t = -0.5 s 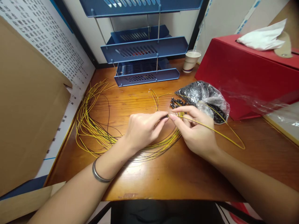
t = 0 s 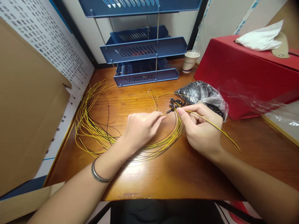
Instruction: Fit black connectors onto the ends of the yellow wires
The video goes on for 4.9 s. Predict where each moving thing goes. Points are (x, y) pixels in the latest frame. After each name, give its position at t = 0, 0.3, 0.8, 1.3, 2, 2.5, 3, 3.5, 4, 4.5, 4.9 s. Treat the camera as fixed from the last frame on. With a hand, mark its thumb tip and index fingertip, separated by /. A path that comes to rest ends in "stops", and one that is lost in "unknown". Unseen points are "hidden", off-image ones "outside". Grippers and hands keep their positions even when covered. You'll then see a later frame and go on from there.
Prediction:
yellow and black wire pair: (224, 133) (228, 127) (222, 132) (219, 129) (221, 127) (221, 150) (223, 152) (225, 151) stops
small black connector: (170, 111) (183, 104) (172, 109) (169, 113) (168, 106) (161, 114) (164, 116) (166, 116) (165, 113) stops
left hand: (164, 118)/(160, 119) (159, 116)/(158, 116) (158, 114)/(154, 105) (165, 116)/(164, 112) (167, 109)/(167, 101) (162, 109)/(160, 120) (164, 112)/(162, 122) (168, 112)/(165, 120) (171, 115)/(167, 117) (170, 115)/(168, 115) (168, 113)/(166, 115)
right hand: (179, 110)/(180, 114) (191, 103)/(195, 107) (180, 109)/(180, 113) (173, 110)/(176, 116) (173, 111)/(172, 115) (167, 123)/(165, 117) (169, 121)/(166, 120) (169, 119)/(168, 118) (172, 118)/(169, 117) (173, 117)/(170, 116) (175, 118)/(175, 118)

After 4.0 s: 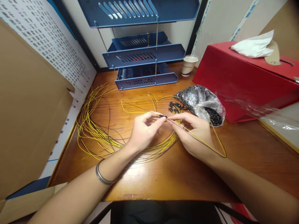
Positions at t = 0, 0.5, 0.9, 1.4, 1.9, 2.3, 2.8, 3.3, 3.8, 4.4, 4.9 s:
left hand: (169, 119)/(166, 120) (168, 119)/(166, 119) (167, 117)/(165, 119) (166, 115)/(163, 118) (167, 118)/(164, 119) (168, 118)/(166, 119) (167, 116)/(164, 119) (166, 115)/(162, 118) (165, 113)/(163, 114) (164, 114)/(162, 116) (169, 118)/(166, 118)
right hand: (170, 122)/(167, 120) (171, 121)/(168, 120) (173, 121)/(173, 122) (174, 122)/(173, 122) (169, 122)/(168, 122) (171, 120)/(169, 119) (173, 121)/(168, 120) (173, 121)/(168, 121) (173, 120)/(170, 120) (173, 121)/(169, 120) (172, 120)/(169, 118)

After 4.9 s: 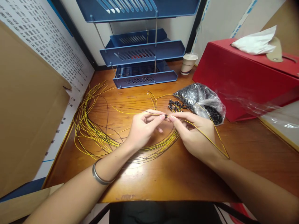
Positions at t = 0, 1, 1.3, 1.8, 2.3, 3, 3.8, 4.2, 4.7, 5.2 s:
yellow and black wire pair: (223, 153) (225, 141) (225, 143) (222, 146) (222, 145) (222, 144) (222, 146) (225, 139) (223, 142) (223, 142)
left hand: (169, 116)/(166, 117) (159, 107)/(159, 112) (167, 114)/(165, 112) (168, 115)/(166, 115) (167, 114)/(165, 114) (167, 114)/(165, 114) (168, 120)/(167, 117) (169, 121)/(169, 118) (167, 118)/(166, 117) (166, 119)/(166, 116)
right hand: (172, 118)/(168, 116) (176, 114)/(175, 116) (176, 115)/(174, 116) (173, 118)/(170, 118) (172, 118)/(171, 118) (174, 118)/(171, 118) (174, 119)/(172, 120) (174, 117)/(173, 121) (175, 118)/(173, 118) (175, 118)/(173, 117)

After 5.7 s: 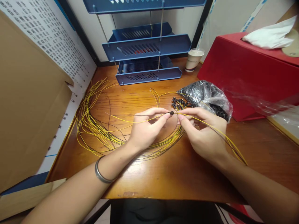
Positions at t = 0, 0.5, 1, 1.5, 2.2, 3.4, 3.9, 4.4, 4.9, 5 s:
yellow and black wire pair: (231, 142) (231, 141) (231, 143) (235, 137) (241, 139) (241, 127) (231, 139) (234, 143) (249, 168) (254, 174)
small black connector: (171, 113) (172, 114) (172, 115) (173, 115) (171, 115) (169, 108) (164, 111) (160, 109) stops
left hand: (171, 116)/(170, 114) (172, 117)/(171, 114) (172, 118)/(171, 115) (172, 117)/(171, 115) (171, 112)/(175, 113) (147, 93)/(158, 106) (168, 109)/(163, 112) (162, 102)/(160, 108) (159, 100)/(156, 105) (161, 101)/(158, 106)
right hand: (180, 116)/(178, 115) (179, 115)/(179, 116) (178, 117)/(176, 116) (179, 114)/(179, 116) (175, 117)/(173, 113) (170, 107)/(171, 106) (168, 113)/(166, 113) (173, 121)/(170, 123) (167, 138)/(166, 121) (164, 142)/(160, 120)

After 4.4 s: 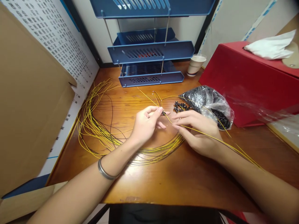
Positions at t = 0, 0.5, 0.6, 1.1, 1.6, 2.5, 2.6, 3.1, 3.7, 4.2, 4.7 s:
yellow and black wire pair: (238, 151) (253, 177) (258, 183) (280, 205) (289, 200) outside outside (298, 216) (286, 212) (289, 212) outside
small black connector: (164, 113) (160, 112) (161, 113) (171, 119) (171, 117) (170, 114) (172, 115) (160, 105) (218, 112) hidden hidden
left hand: (166, 108)/(163, 113) (163, 105)/(159, 109) (165, 106)/(161, 110) (173, 112)/(172, 117) (179, 118)/(177, 120) (178, 116)/(178, 119) (178, 118)/(180, 124) (166, 107)/(167, 111) (215, 114)/(210, 114) (218, 116)/(221, 109) (165, 93)/(161, 110)
right hand: (177, 126)/(174, 128) (171, 143)/(171, 127) (167, 147)/(164, 125) (176, 131)/(166, 125) (179, 136)/(169, 139) (177, 130)/(171, 128) (179, 128)/(172, 127) (174, 135)/(169, 133) (164, 146)/(158, 143) (168, 148)/(166, 145) (183, 126)/(175, 122)

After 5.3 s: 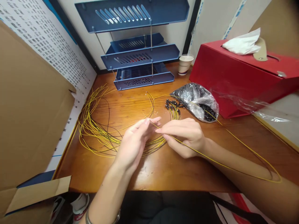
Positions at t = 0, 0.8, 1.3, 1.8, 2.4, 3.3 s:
yellow and black wire pair: (266, 179) (143, 128) (136, 144) (150, 137) (138, 144) (141, 147)
left hand: (151, 119)/(157, 121) (95, 97)/(92, 107) (111, 87)/(107, 86) (148, 142)/(144, 150) (129, 138)/(126, 127) (153, 103)/(148, 109)
right hand: (166, 135)/(157, 134) (191, 96)/(183, 108) (152, 134)/(148, 143) (158, 121)/(152, 131) (172, 103)/(168, 111) (173, 105)/(172, 111)

